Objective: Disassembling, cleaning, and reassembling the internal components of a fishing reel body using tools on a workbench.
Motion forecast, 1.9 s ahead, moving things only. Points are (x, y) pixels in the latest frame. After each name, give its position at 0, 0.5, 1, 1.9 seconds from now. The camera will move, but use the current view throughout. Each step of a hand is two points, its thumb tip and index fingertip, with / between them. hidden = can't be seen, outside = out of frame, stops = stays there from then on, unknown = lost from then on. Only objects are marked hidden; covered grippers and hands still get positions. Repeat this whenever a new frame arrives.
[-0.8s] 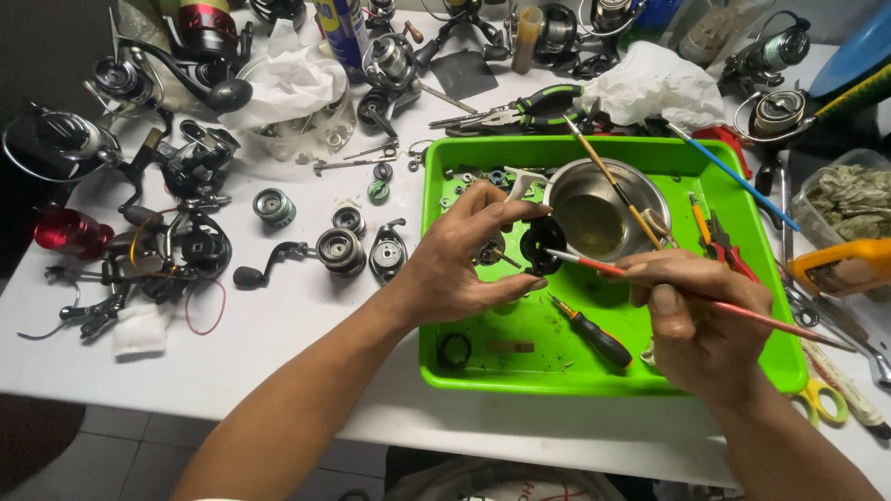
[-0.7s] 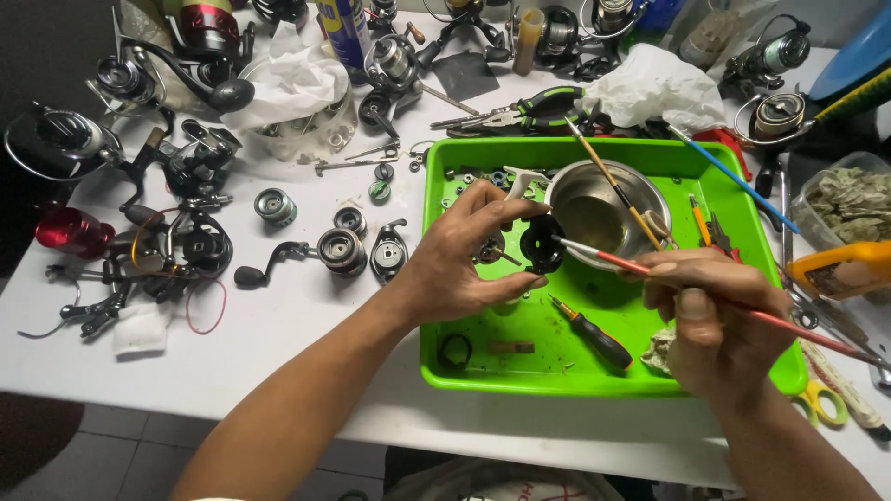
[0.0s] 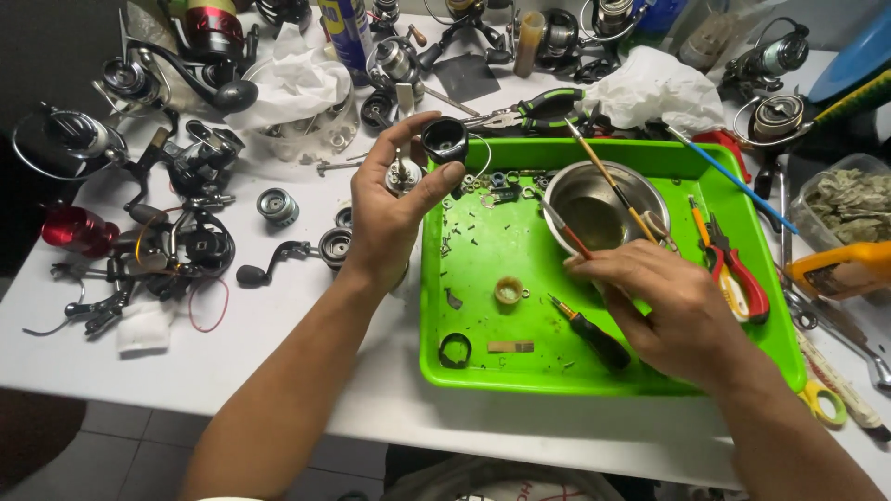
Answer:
red-handled paintbrush: (588, 256) (563, 286) (567, 297) hidden
black reel rotor with wire bail: (445, 141) (465, 155) (500, 190) (577, 272)
silver fishing reel body: (404, 171) (416, 187) (442, 212) (500, 269)
left hand: (456, 170)/(435, 120) (477, 193)/(451, 127) (507, 229)/(488, 153) (557, 314)/(571, 226)
right hand: (601, 287)/(573, 273) (565, 300)/(568, 291) (569, 306)/(582, 300) (625, 275)/(602, 270)

